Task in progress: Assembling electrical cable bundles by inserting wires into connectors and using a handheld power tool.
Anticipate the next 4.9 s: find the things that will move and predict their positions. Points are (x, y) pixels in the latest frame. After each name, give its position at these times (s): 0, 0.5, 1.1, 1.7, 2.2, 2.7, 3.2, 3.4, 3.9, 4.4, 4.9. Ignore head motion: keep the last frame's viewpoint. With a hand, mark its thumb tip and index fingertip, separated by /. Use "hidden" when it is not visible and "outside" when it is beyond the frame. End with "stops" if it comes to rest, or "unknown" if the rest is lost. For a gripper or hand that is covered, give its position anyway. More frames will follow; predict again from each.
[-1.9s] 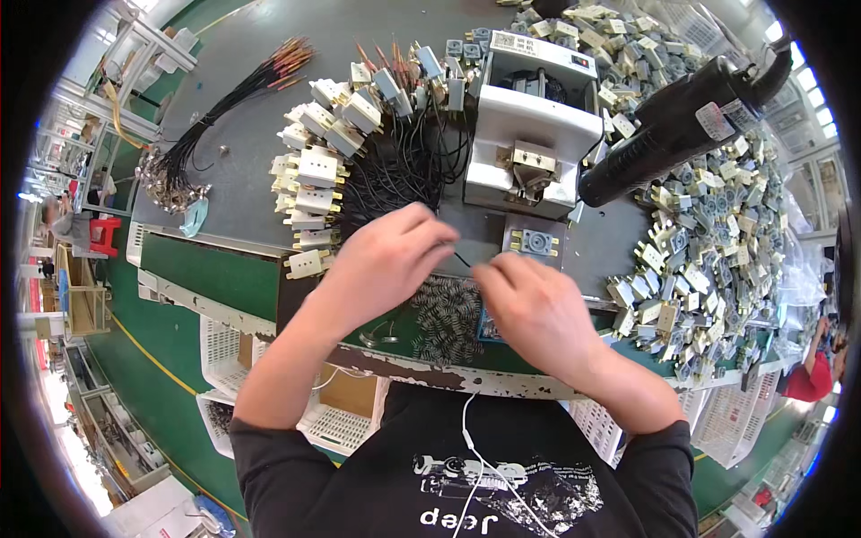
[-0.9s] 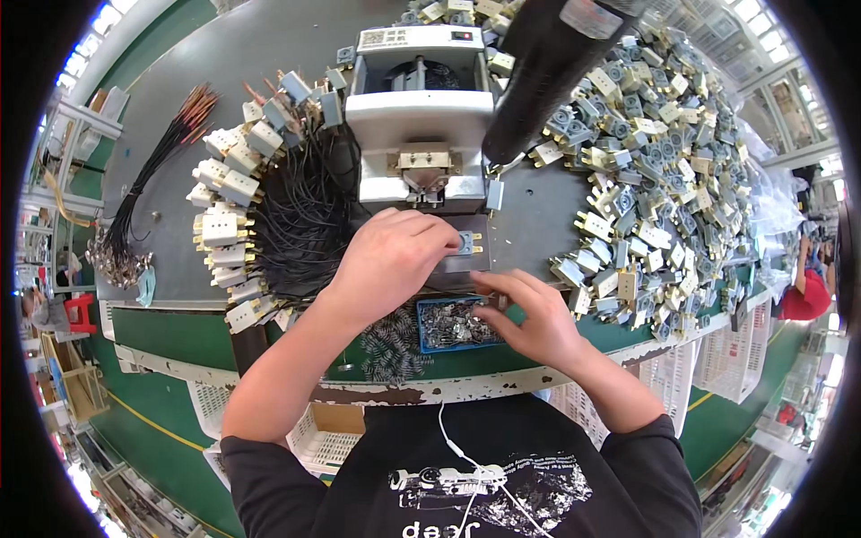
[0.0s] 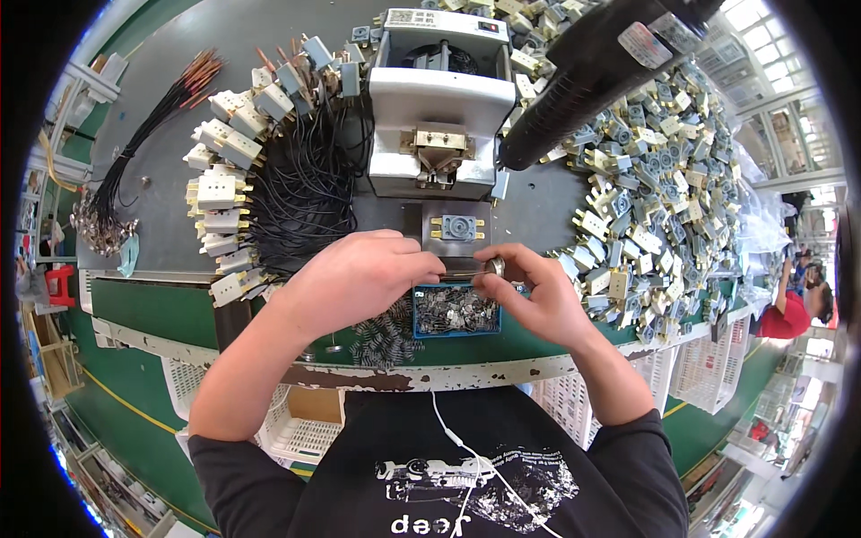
black electric screwdriver: (599, 70) (599, 70) (599, 70) (599, 70) (599, 70) (599, 70) (678, 95) (612, 85) (583, 81) (592, 98) (610, 155)
black wire with metal disc: (492, 266) (478, 244) (453, 269) (440, 273) (451, 249) (462, 227) stops
left hand: (426, 285)/(434, 272) (423, 277)/(429, 262) (422, 288)/(407, 276) (414, 299)/(431, 280) (426, 304)/(455, 275) (446, 238)/(463, 216) (446, 240)/(459, 216) (445, 244)/(462, 221) (448, 242)/(463, 218) stops
right hand: (489, 282)/(479, 253) (492, 250)/(476, 223) (458, 278)/(442, 257) (486, 266)/(476, 237) (480, 215)/(471, 206) (600, 72)/(668, 30) (607, 41)/(714, 3) (518, 43)/(694, 0) (491, 50)/outside (497, 64)/(673, 11) (538, 133)/(680, 72)

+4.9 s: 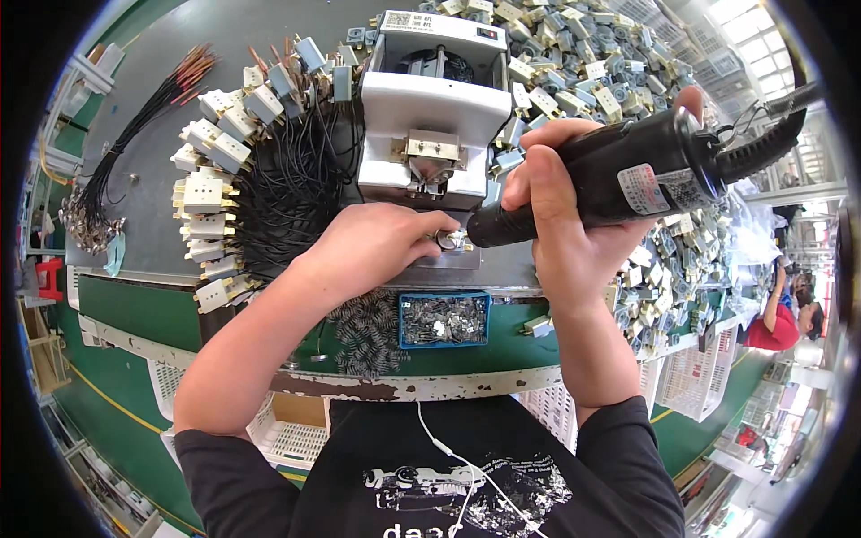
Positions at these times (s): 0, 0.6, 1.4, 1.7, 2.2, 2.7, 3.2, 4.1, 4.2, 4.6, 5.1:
black electric screwdriver: (605, 175) (587, 177) (669, 226) (660, 253) (592, 133) (518, 76) (610, 137) (521, 131) (516, 134) (509, 142) (519, 166)
left hand: (435, 254)/(447, 226) (432, 252)/(445, 227) (437, 275)/(450, 259) (437, 334)/(438, 328) (443, 338)/(460, 326) (443, 336)/(457, 324) (429, 255)/(422, 251) (417, 262)/(428, 251) (420, 261)/(431, 250) (428, 246)/(424, 218) (438, 251)/(430, 230)
right hand: (533, 152)/(682, 93) (490, 163)/(648, 72) (537, 184)/(615, 102) (726, 224)/(675, 152) (534, 81)/(704, 59) (415, 72)/outside (487, 111)/(676, 25) (424, 161)/(538, 35) (431, 153)/(554, 38) (400, 187)/(496, 37) (401, 213)/(482, 62)

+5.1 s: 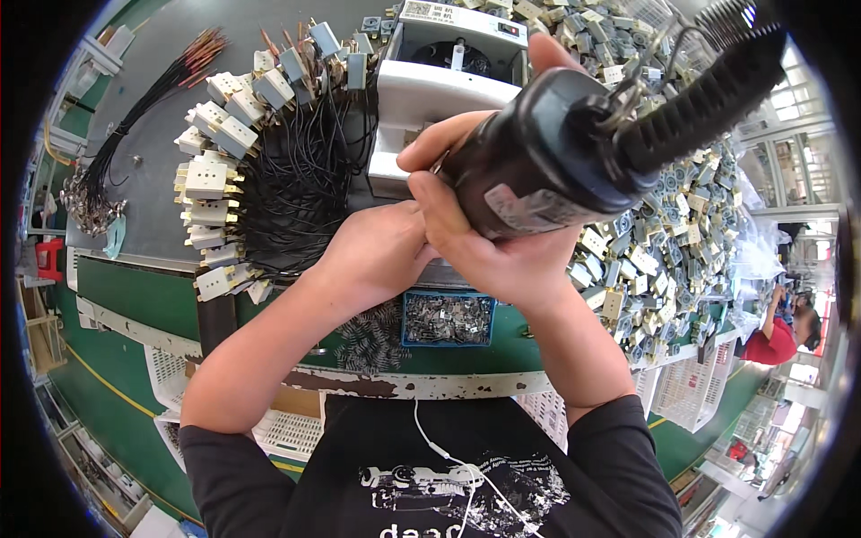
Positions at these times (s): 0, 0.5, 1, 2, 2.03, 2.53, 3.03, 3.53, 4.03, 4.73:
black electric screwdriver: (531, 164) (612, 77) stops
grey and cream switch housing: hidden (454, 251) (257, 159) (267, 142) stops
grey and cream switch housing: hidden hidden (565, 272) (506, 283) (507, 283) (458, 239) (443, 235) stops
black wire with metal disc: hidden hidden (317, 349) (317, 349) (317, 349) (317, 349) (317, 349) (317, 349) (362, 338) (436, 317)
small metal spring: hidden hidden hidden hidden hidden (356, 238) (357, 240) (390, 235) (312, 220) (353, 192)
left hand: (442, 247)/(435, 225) (436, 265)/(455, 245) (254, 183)/(254, 146) (283, 315)/(280, 299) (281, 314)/(279, 298) (352, 248)/(354, 233) (355, 249)/(355, 233) (361, 246)/(369, 230) (307, 231)/(317, 211) (349, 203)/(352, 185)
right hand: (409, 207)/(499, 55) (633, 148)/(765, 139) (561, 280)/(561, 261) (483, 294)/(506, 271) (483, 294)/(506, 272) (478, 256)/(466, 231) (452, 260)/(448, 231) (395, 244)/(396, 234) (355, 354)/(316, 336) (449, 311)/(433, 289)

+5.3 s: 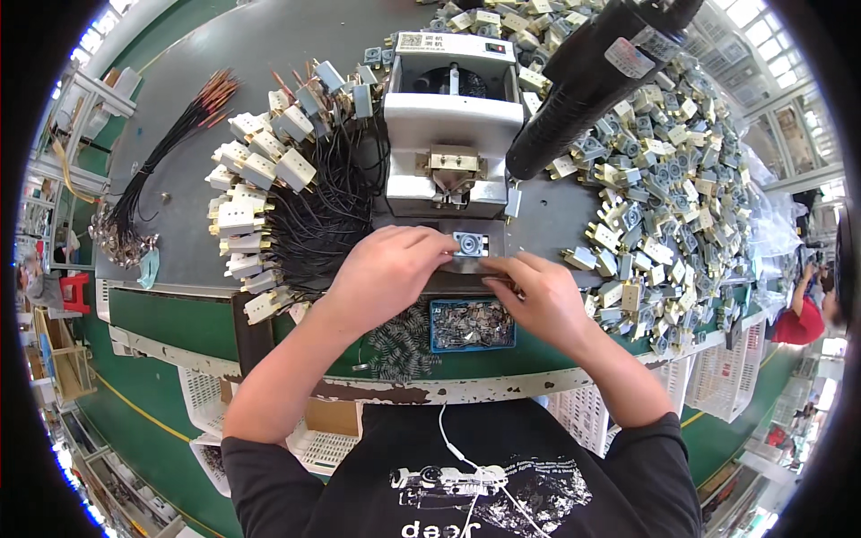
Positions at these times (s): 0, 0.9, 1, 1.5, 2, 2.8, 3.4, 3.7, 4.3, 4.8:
black wire with metal disc: (511, 286) (507, 279) (507, 277) (510, 284) (504, 300) (468, 264) (447, 286) (453, 282) (451, 234) (463, 238)
left hand: (441, 261)/(446, 249) (425, 253)/(430, 241) (424, 253)/(430, 241) (445, 252)/(445, 242) (454, 257)/(452, 243) (434, 297)/(441, 284) (436, 300)/(424, 287) (444, 298)/(419, 291) (446, 256)/(457, 223) (436, 251)/(462, 231)
right hand: (489, 288)/(485, 265) (483, 265)/(478, 234) (492, 276)/(494, 239) (485, 302)/(489, 255) (489, 322)/(492, 282) (490, 274)/(474, 252) (470, 290)/(457, 270) (474, 296)/(473, 257) (564, 238)/(567, 189) (525, 87)/(585, 17)

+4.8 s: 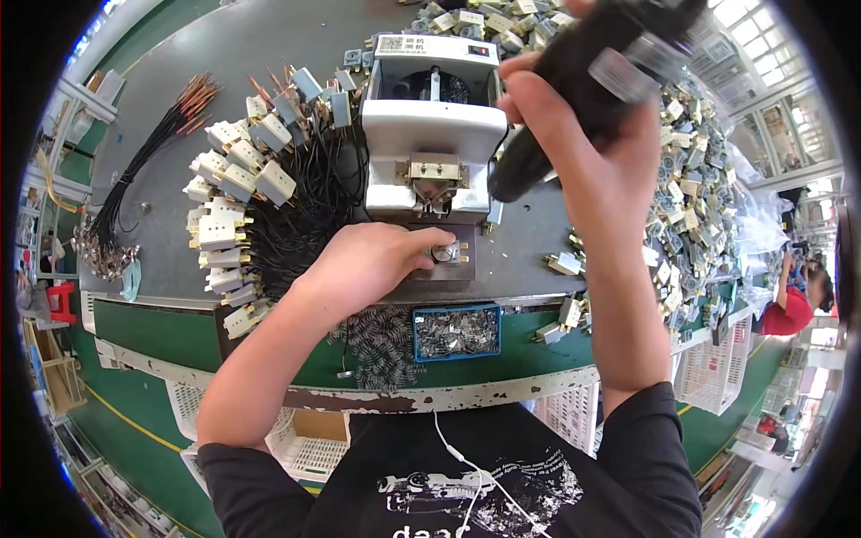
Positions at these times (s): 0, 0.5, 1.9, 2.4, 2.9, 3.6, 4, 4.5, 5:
black electric screwdriver: (592, 81) (592, 120) hidden (570, 179) (559, 191) (655, 221) (581, 143) (515, 96) (573, 143)
left hand: (416, 260)/(443, 239) (427, 266)/(444, 240) (431, 265)/(439, 240) (427, 262)/(442, 240) (427, 267)/(442, 246) (439, 347)/(441, 341) (448, 345)/(457, 336) (445, 348)/(460, 335) (425, 272)/(418, 267)
right hand: (511, 95)/(576, 21) (518, 86)/(663, 17) unknown

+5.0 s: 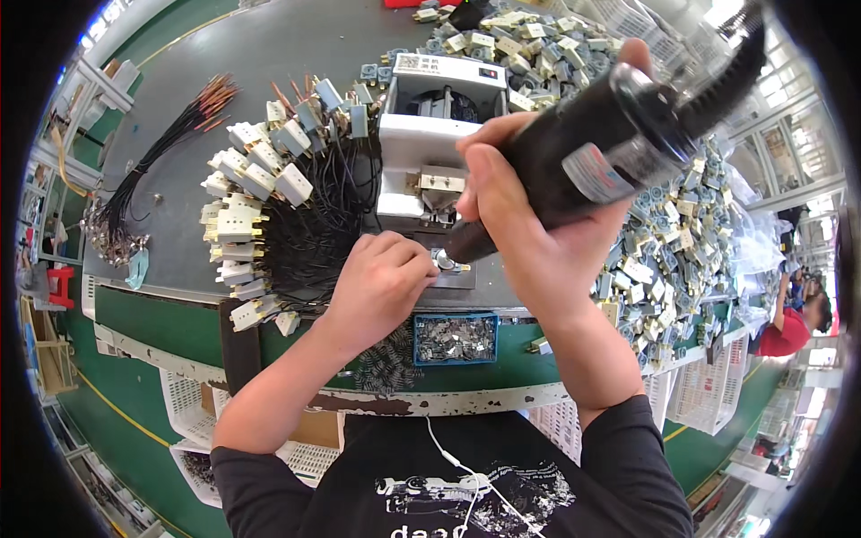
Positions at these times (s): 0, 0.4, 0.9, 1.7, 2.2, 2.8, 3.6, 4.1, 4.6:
black electric screwdriver: (572, 161) (514, 171) (480, 165) (647, 204) (598, 111) stops
grey and cream switch housing: (451, 262) (451, 262) (451, 262) (451, 262) (426, 265) (262, 258) stops
grey and cream switch housing: hidden hidden hidden hidden hidden (511, 262) (455, 267) (440, 260) (448, 263)
black wire with metal disc: (343, 372) (343, 372) (343, 372) (343, 372) (343, 372) (343, 372) (343, 372) (343, 372) (410, 372)
left hand: (430, 280)/(424, 274) (419, 277)/(423, 269) (426, 271)/(428, 250) (443, 274)/(453, 247) (407, 281)/(430, 263) (283, 258)/(279, 246) (362, 269)/(361, 253) (328, 380)/(328, 368) (389, 370)/(397, 352)
right hand: (474, 148)/(642, 55) (431, 189)/(527, 83) (403, 197)/(492, 68) (594, 174)/(702, 79) (547, 244)/(561, 219) (517, 277)/(520, 257) (467, 293)/(457, 268) (462, 276)/(457, 259) (394, 339)/(379, 330)

